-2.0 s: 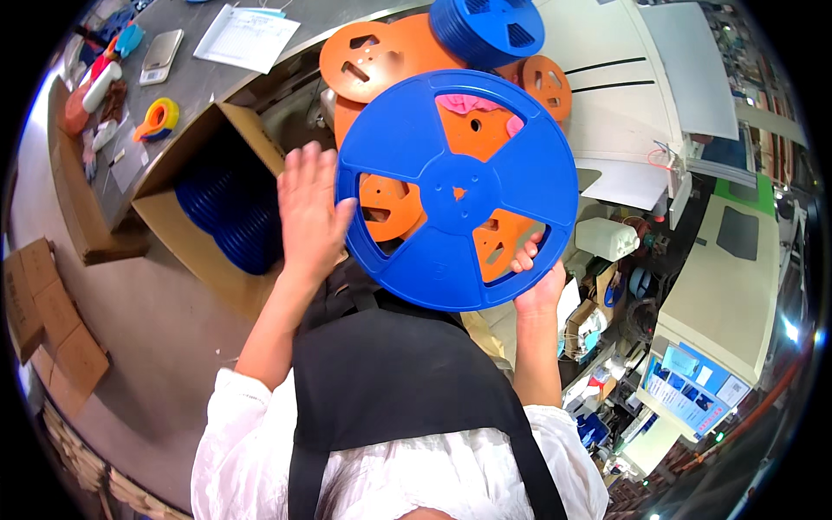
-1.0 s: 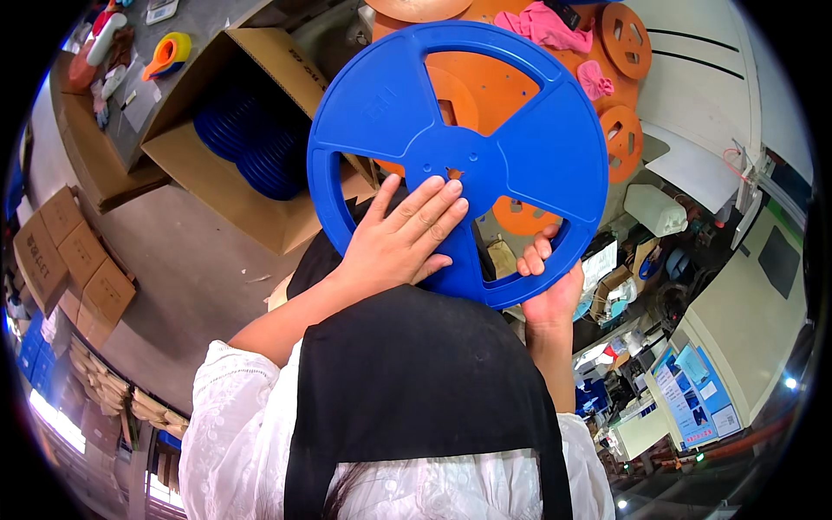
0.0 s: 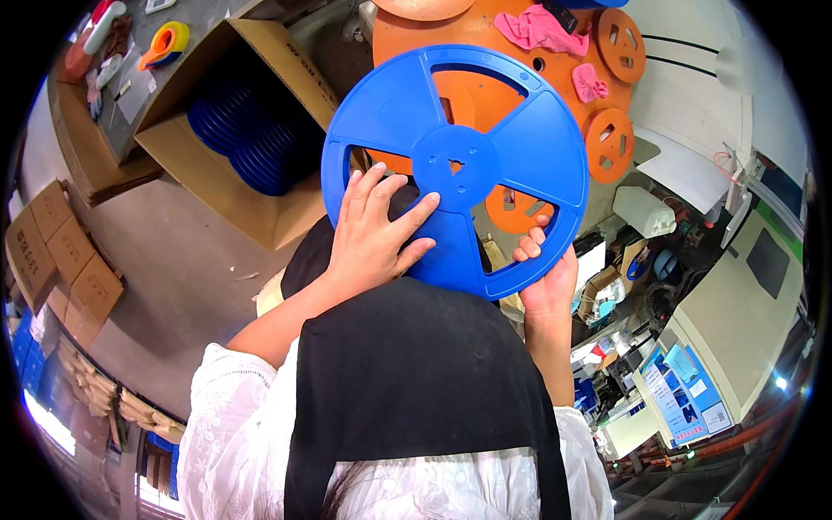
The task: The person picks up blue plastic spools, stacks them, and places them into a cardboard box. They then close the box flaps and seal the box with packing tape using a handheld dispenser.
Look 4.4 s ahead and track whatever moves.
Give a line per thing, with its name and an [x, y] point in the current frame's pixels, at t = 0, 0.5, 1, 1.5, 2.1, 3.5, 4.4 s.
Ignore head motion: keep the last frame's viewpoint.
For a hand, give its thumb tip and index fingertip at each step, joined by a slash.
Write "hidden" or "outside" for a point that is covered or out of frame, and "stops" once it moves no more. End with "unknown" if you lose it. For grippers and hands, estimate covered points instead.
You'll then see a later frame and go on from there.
blue plastic spool: [455, 168] [458, 165] [462, 162] [456, 105] [385, 112] [291, 211] [230, 218]
left hand: [426, 242]/[433, 203] [446, 239]/[463, 198] [437, 197]/[449, 152] [433, 179]/[394, 105] [337, 147]/[404, 133] [273, 244]/[311, 214] [246, 236]/[254, 226]
right hand: [561, 226]/[543, 217] [575, 231]/[555, 221] [578, 238]/[559, 229] [591, 217]/[544, 187] [552, 177]/[557, 135] [395, 179]/[386, 155] [227, 148]/[210, 133]

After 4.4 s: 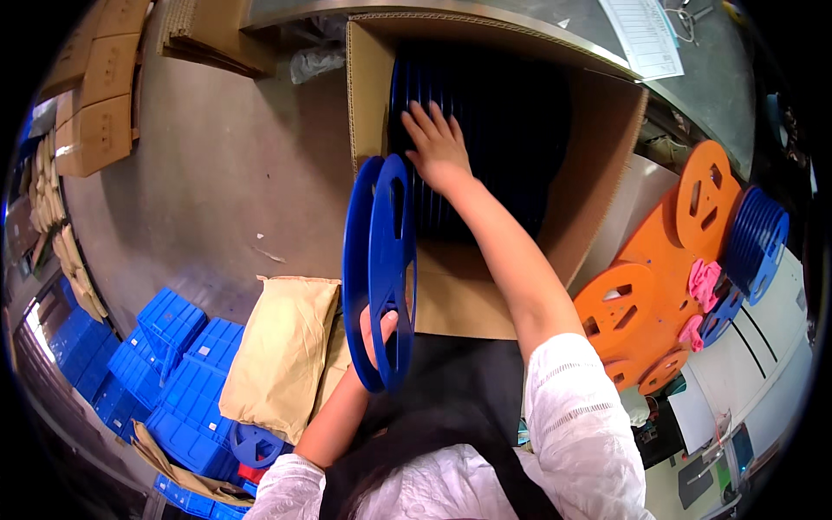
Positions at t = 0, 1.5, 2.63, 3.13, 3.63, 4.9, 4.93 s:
blue plastic spool: [382, 270] [394, 104] hidden hidden hidden hidden hidden
brown cardboard box: [484, 169] [465, 178] [476, 207] [467, 209] stops
left hand: [394, 312]/[402, 297] [370, 194]/[361, 173] [335, 251]/[335, 229] [320, 259]/[321, 237] [314, 288]/[322, 269] [312, 284]/[314, 267] [312, 284]/[315, 267]
right hand: [411, 151]/[408, 113] [555, 224]/[566, 217] [474, 332]/[478, 332] [454, 333]/[458, 333] [466, 262]/[498, 251] [518, 213]/[523, 203] [518, 212]/[524, 203]

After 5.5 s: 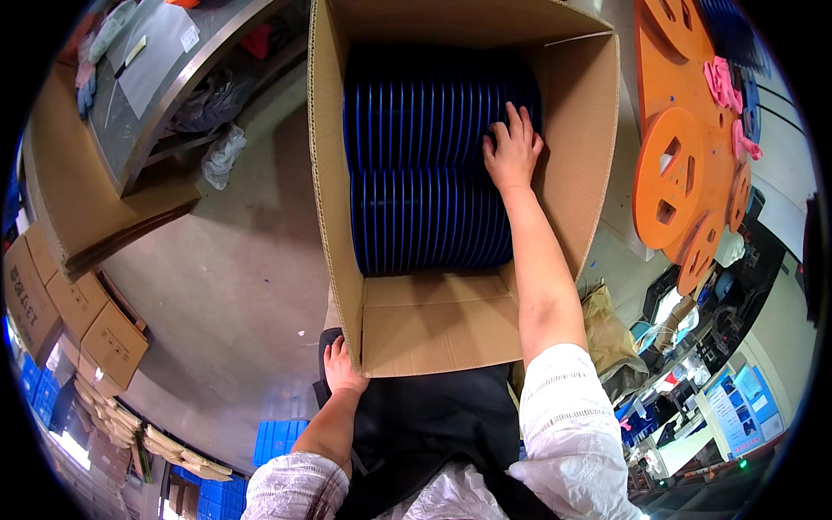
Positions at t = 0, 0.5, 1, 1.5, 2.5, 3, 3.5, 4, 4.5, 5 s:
brown cardboard box: [447, 185] [447, 185] [447, 185] [447, 185] [447, 185] [447, 185] [447, 185] [447, 185] [443, 170] [454, 167]
left hand: [368, 356]/[359, 338] [366, 355]/[358, 338] [366, 356]/[360, 339] [364, 356]/[360, 338] [363, 354]/[357, 340] [364, 354]/[357, 343] [362, 354]/[358, 343] [343, 331]/[337, 318] [259, 307]/[259, 293] [313, 36]/outside
right hand: [496, 141]/[495, 128] [483, 139]/[480, 131] [469, 136]/[463, 131] [448, 136]/[443, 127] [414, 131]/[406, 124] [398, 127]/[388, 122] [381, 129]/[382, 119] [449, 251]/[452, 225] [482, 261]/[474, 269] [440, 242]/[450, 243]

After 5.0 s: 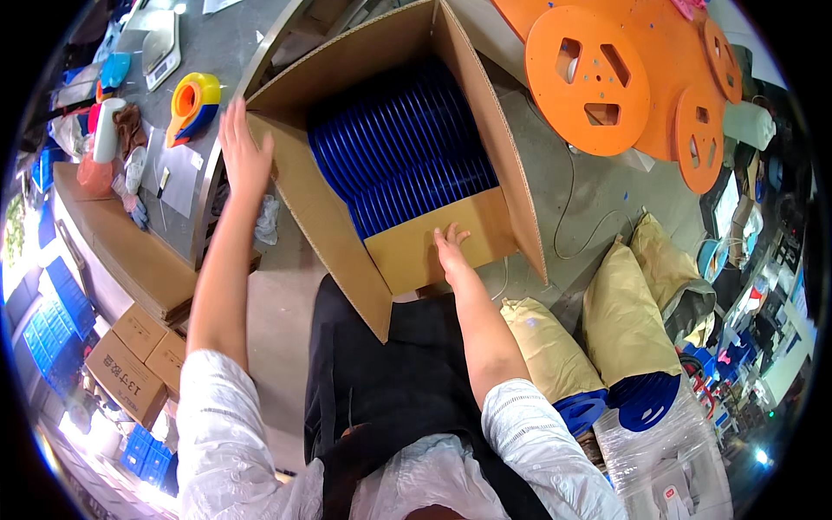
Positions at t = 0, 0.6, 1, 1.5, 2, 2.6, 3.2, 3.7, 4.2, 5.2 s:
brown cardboard box: [400, 169] [406, 180] [410, 167] [403, 146] [355, 151] [384, 159] [370, 158] [370, 158] [370, 158] [382, 163]
orange and blue tape dispenser: [192, 108] [192, 108] [192, 108] [192, 108] [192, 108] [317, 86] [362, 139] [362, 136] [367, 159] [374, 167]
left hand: [264, 134]/[244, 102] [324, 181]/[335, 149] [290, 102]/[296, 79] [380, 59]/[378, 54] [349, 100]/[353, 89] [371, 100]/[373, 87] [351, 108]/[363, 122] [339, 106]/[353, 121] [321, 80]/[320, 84] [350, 100]/[347, 73]
right hand: [437, 227]/[456, 225] [435, 236]/[460, 232] [447, 236]/[466, 232] [459, 126]/[481, 109] [327, 136]/[335, 107] [365, 60]/[362, 62] [394, 143]/[399, 154] [402, 143]/[404, 156] [382, 182]/[404, 179] [377, 181]/[400, 185]

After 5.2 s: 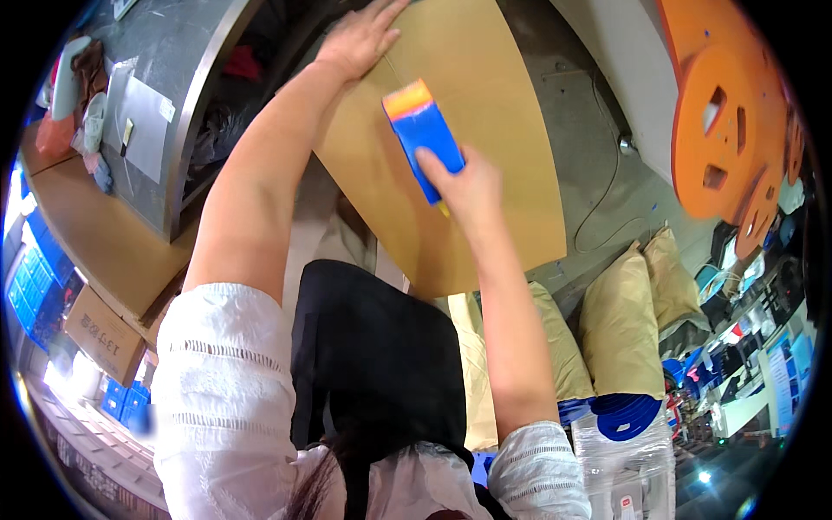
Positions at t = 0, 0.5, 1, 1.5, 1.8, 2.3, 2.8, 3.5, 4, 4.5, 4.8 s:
brown cardboard box: [442, 143] [449, 178] [451, 184] [438, 165] [416, 149] [408, 116] [438, 141] [454, 205] [427, 233] [325, 378] [283, 408]
orange and blue tape dispenser: [424, 140] [503, 333] [493, 312] [481, 278] [508, 319] [368, 35] outside stops
left hand: [398, 39]/[400, 2] [477, 256]/[508, 237] [469, 278]/[494, 272] [473, 279]/[492, 270] [473, 277]/[497, 271] [443, 62]/[419, 21] [423, 24]/[408, 15] [381, 101]/[383, 103] [302, 159]/[314, 168] [242, 339]/[257, 322] [281, 394]/[284, 380]
right hand: [428, 163]/[453, 169] [500, 342]/[510, 342] [494, 322]/[505, 320] [476, 280]/[487, 288] [514, 319]/[504, 322] [372, 84]/[396, 22] [514, 236]/[535, 267] [535, 295]/[517, 282] [554, 286]/[538, 276] [611, 253]/[590, 212] [310, 278]/[365, 223]

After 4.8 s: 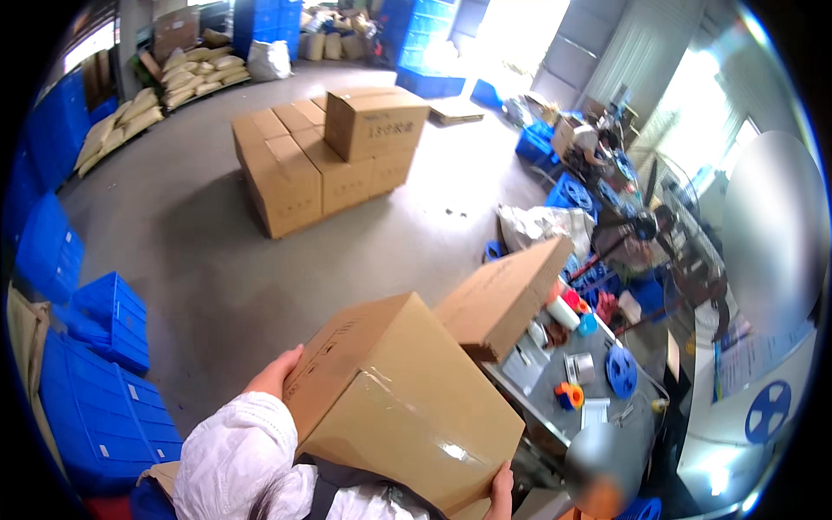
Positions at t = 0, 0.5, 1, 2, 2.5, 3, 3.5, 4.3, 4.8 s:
brown cardboard box: [397, 403] [324, 287] [310, 196] [300, 119] [305, 121] [307, 123] [307, 123] [304, 117] [291, 125]
left hand: [312, 343]/[323, 354] [245, 295]/[259, 303] [236, 226]/[247, 233] [247, 157]/[256, 163] [241, 149]/[245, 160] [240, 144]/[247, 155] [240, 142]/[247, 152] [245, 148]/[252, 158] [247, 152]/[256, 158]
right hand: [510, 462]/[504, 473] [459, 295]/[464, 307] [393, 186]/[403, 191] [346, 131]/[352, 123] [339, 124]/[346, 116] [334, 120]/[342, 114] [335, 123]/[341, 115] [358, 128]/[365, 120] [365, 125]/[373, 120]

